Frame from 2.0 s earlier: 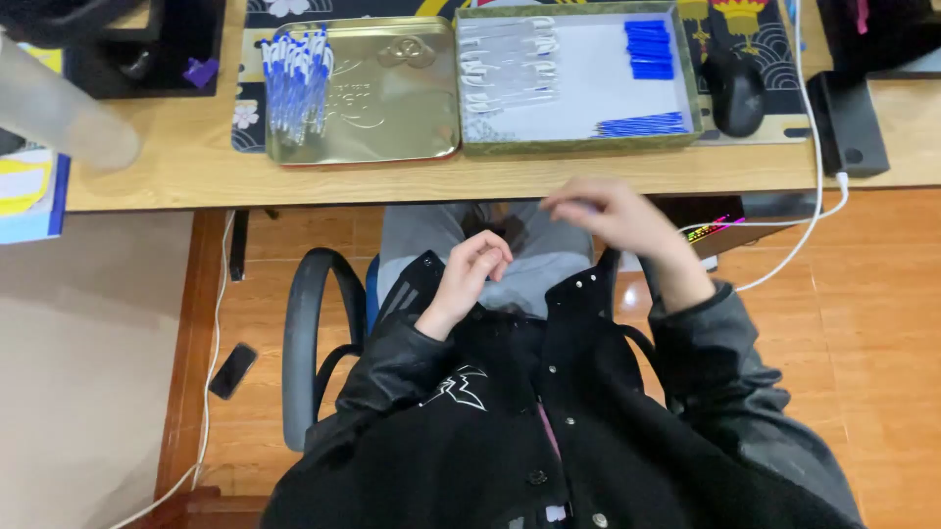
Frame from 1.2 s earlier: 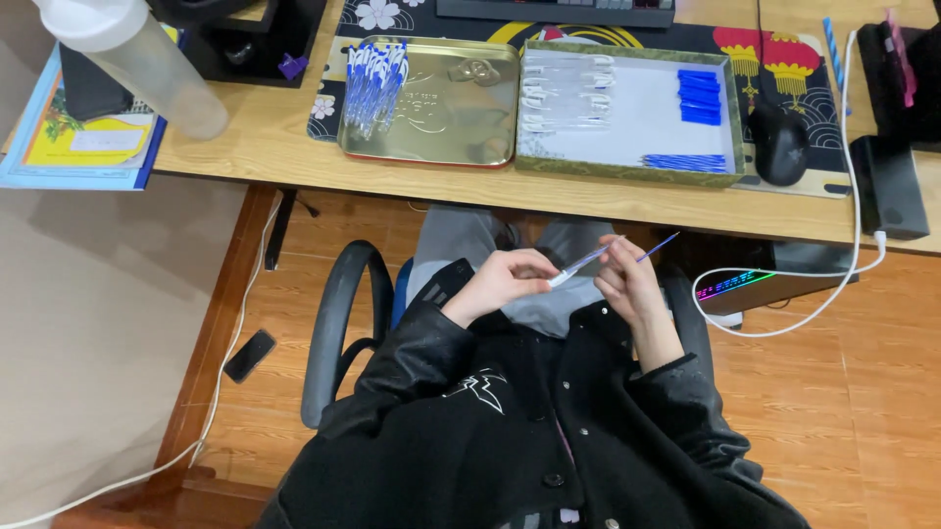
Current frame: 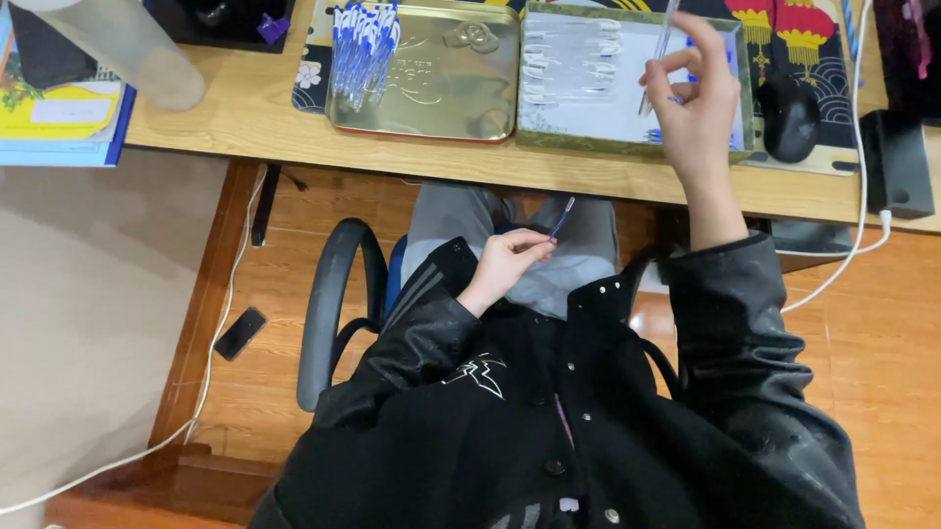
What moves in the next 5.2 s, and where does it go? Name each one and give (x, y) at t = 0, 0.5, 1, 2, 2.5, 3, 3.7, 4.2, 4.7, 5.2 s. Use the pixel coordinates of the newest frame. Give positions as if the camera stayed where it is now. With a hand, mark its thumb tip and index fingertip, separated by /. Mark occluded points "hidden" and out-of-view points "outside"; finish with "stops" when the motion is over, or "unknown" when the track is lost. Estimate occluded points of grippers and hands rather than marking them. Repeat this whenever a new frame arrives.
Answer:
thin blue ink refill: (678, 100) (570, 46) hidden hidden hidden hidden (690, 128) (651, 167) (616, 202) (613, 224)
clear pen barrel: (660, 51) (581, 22) hidden hidden hidden hidden hidden hidden hidden hidden
thin blue ink refill: (560, 220) (535, 189) (514, 183) (529, 183) hidden hidden hidden hidden hidden hidden
clear pen barrel with white clip: hidden hidden hidden hidden hidden hidden hidden (579, 206) (566, 218) (551, 226)
blue pen plunger: hidden hidden hidden hidden hidden hidden hidden (632, 197) (584, 198) (561, 193)
left hand: (551, 249)/(554, 243) (525, 223)/(528, 219) (512, 213)/(514, 207) (527, 218)/(529, 214) (533, 212)/(543, 209) (501, 177)/(510, 175) (376, 91)/(378, 79) (530, 221)/(538, 210) (557, 227)/(570, 233) (553, 217)/(560, 210)
right hand: (654, 61)/(677, 23) (588, 20)/(590, 14) (515, 58)/(524, 79) unknown

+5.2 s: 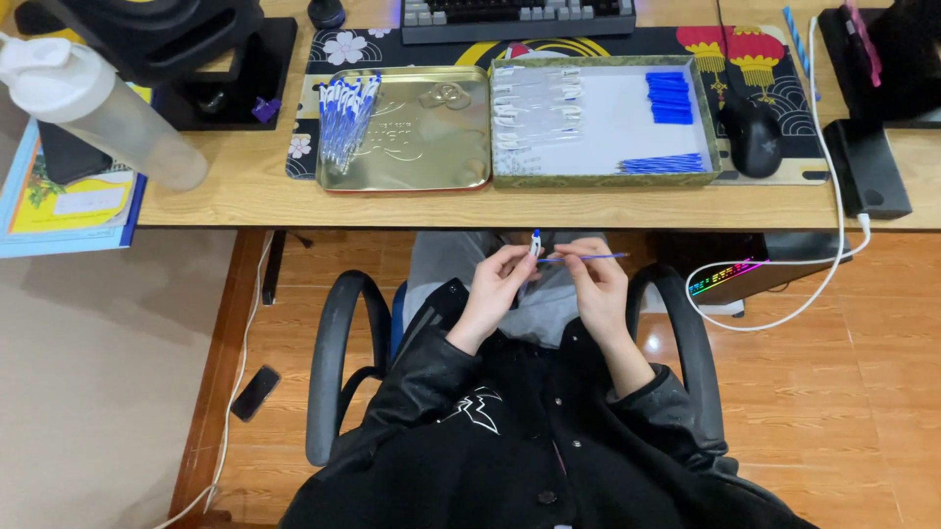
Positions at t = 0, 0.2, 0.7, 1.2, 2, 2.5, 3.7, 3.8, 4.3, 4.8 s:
thin blue ink refill: (585, 257) (577, 264) (558, 281) (575, 263) (646, 248) hidden hidden hidden hidden hidden
clear pen barrel with white clip: (531, 264) (530, 266) (524, 258) (528, 260) (396, 242) hidden hidden hidden hidden hidden
blue pen plunger: (537, 232) (522, 229) (502, 231) (521, 250) (350, 241) hidden hidden hidden hidden hidden
left hand: (531, 256)/(538, 247) (531, 257)/(534, 243) (523, 253)/(519, 242) (535, 268)/(528, 249) (355, 227)/(377, 236) (313, 207)/(328, 198) (406, 206)/(419, 212) (419, 209)/(429, 217) (487, 248)/(489, 259) (534, 243)/(534, 266)
right hand: (566, 253)/(557, 244) (555, 260)/(548, 251) (539, 267)/(533, 259) (557, 257)/(543, 259) (624, 247)/(629, 236) (661, 220)/(665, 219) (680, 191)/(668, 196) (667, 191)/(655, 198) (621, 223)/(614, 241) (535, 266)/(547, 281)

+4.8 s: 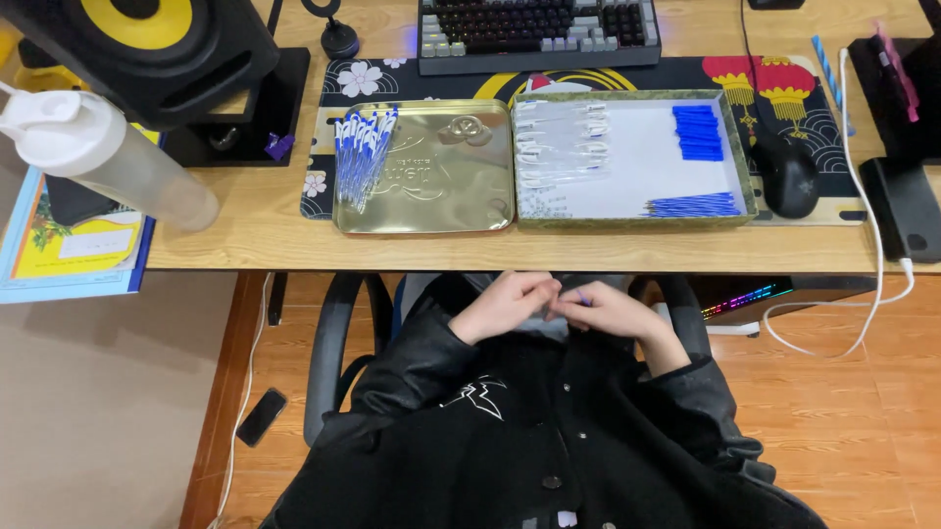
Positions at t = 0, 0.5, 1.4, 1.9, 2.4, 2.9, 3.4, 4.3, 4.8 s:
thin blue ink refill: hidden (618, 269) (691, 103) (702, 95) (633, 163) (635, 122) (673, 69) (579, 107) (596, 100)
clear pen barrel with white clip: hidden (567, 275) (575, 282) (580, 287) (581, 131) (584, 96) (591, 64) hidden hidden
thin blue ink refill: hidden hidden hidden hidden hidden (554, 176) (512, 167) (527, 159) (531, 160)
blue pen plunger: hidden (577, 271) (688, 109) hidden hidden hidden hidden hidden hidden
left hand: (558, 284)/(558, 307) (563, 274)/(562, 301) (574, 306)/(569, 312) (540, 277)/(549, 275) (547, 191)/(550, 171) (549, 193)/(553, 181) (511, 194)/(511, 184) (518, 198)/(520, 186) (518, 200)/(520, 186)
right hand: (557, 305)/(570, 321) (568, 278)/(568, 275) (687, 101)/(687, 95) (694, 99)/(691, 84) (592, 164)/(579, 149) (581, 119)/(585, 121) (611, 84)/(616, 80) (539, 131)/(544, 128) (549, 120)/(546, 124)

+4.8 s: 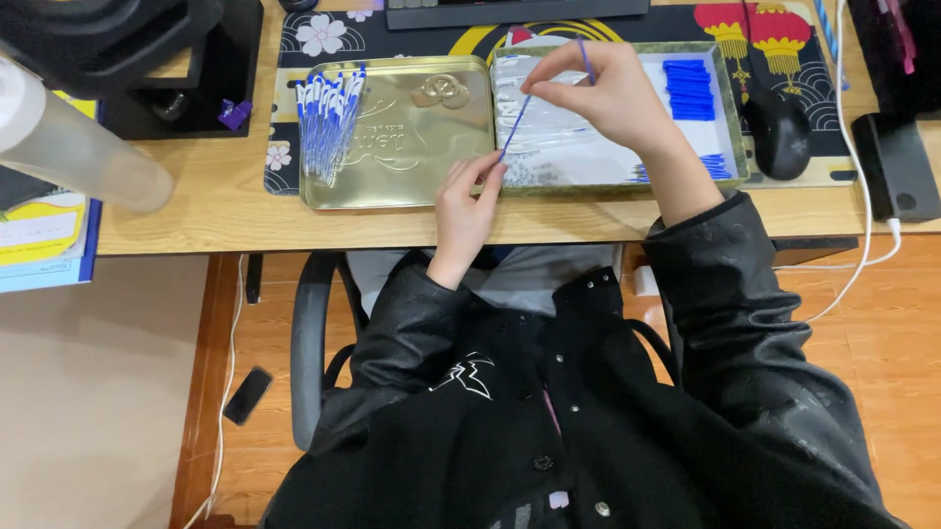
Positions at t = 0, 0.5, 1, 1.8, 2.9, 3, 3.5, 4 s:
thin blue ink refill: (585, 59) (560, 129) (546, 142) (687, 135) (693, 107) (676, 98) (614, 193) (578, 217)
thin blue ink refill: (515, 128) (499, 125) (520, 148) (664, 152) hidden hidden hidden hidden
clear pen barrel with white clip: hidden hidden hidden hidden hidden hidden (520, 170) (530, 213)
blue pen plunger: hidden hidden hidden hidden hidden hidden (528, 144) (535, 171)
left hand: (501, 171)/(504, 157) (495, 166)/(494, 156) (513, 172)/(516, 164) (516, 174)/(526, 166) (341, 117)/(340, 102) (340, 118)/(338, 92) (514, 184)/(516, 172) (529, 202)/(528, 182)
right hand: (534, 83)/(531, 88) (553, 169)/(552, 155) (515, 160)/(507, 154) (665, 154)/(681, 157) (672, 115)/(693, 137) (665, 107)/(681, 135) (618, 187)/(586, 183) (566, 214)/(558, 207)

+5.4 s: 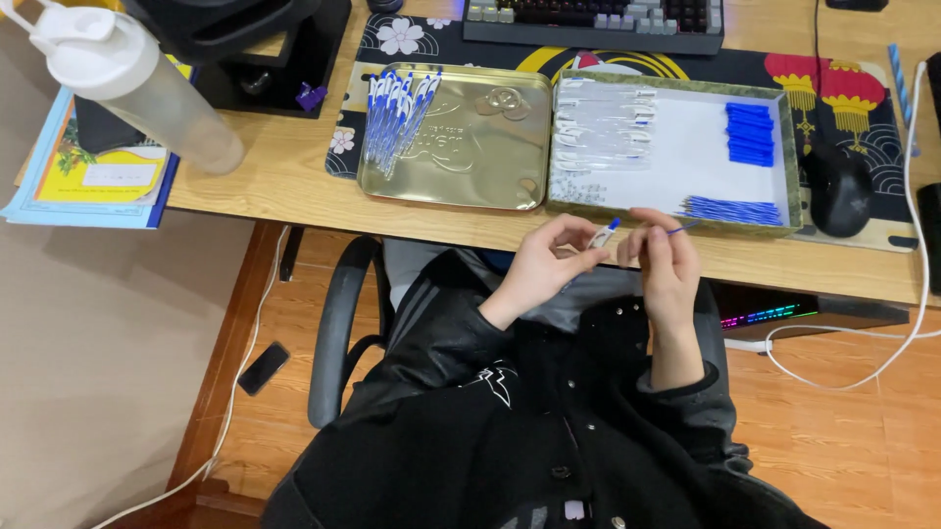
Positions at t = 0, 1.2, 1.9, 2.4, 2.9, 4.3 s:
thin blue ink refill: (669, 231) (807, 126) (771, 116) (787, 107) (774, 144) (612, 249)
clear pen barrel with white clip: (598, 241) (567, 213) (577, 213) (570, 225) (570, 227) (583, 233)
blue pen plunger: (615, 223) (767, 110) (756, 113) hidden hidden hidden
left hand: (605, 252)/(598, 225) (567, 216)/(578, 210) (574, 216)/(587, 212) (574, 215)/(587, 211) (575, 216)/(588, 212) (563, 221)/(562, 196)
right hand: (657, 228)/(635, 214) (777, 116)/(777, 92) (759, 122)/(763, 122) (781, 114)/(764, 114) (766, 150)/(774, 147) (592, 262)/(576, 236)

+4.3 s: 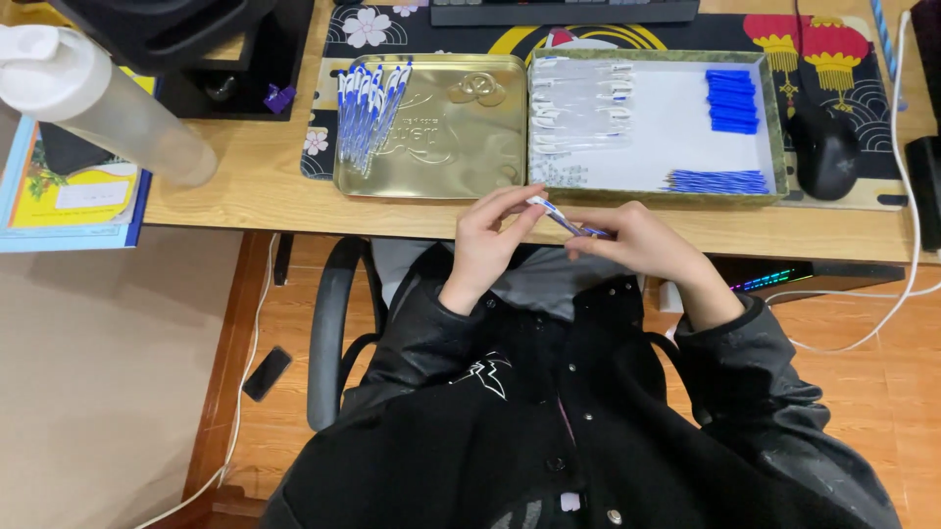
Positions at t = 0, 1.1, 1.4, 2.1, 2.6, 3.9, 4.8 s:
thin blue ink refill: (591, 231) (794, 35) (731, 42) (577, 92) (608, 107) (603, 151) (722, 162)
clear pen barrel with white clip: (560, 217) (698, 48) (665, 36) hidden hidden hidden hidden
thin blue ink refill: hidden (553, 145) (541, 141) (544, 138) (546, 151) (554, 159) (703, 183)
left hand: (539, 207)/(535, 181) (538, 188)/(543, 176) stops
right hand: (572, 245)/(555, 220) outside (698, 15)/(704, 44) (583, 105)/(588, 90) (570, 111)/(563, 110) (561, 147)/(549, 142) (714, 184)/(709, 189)

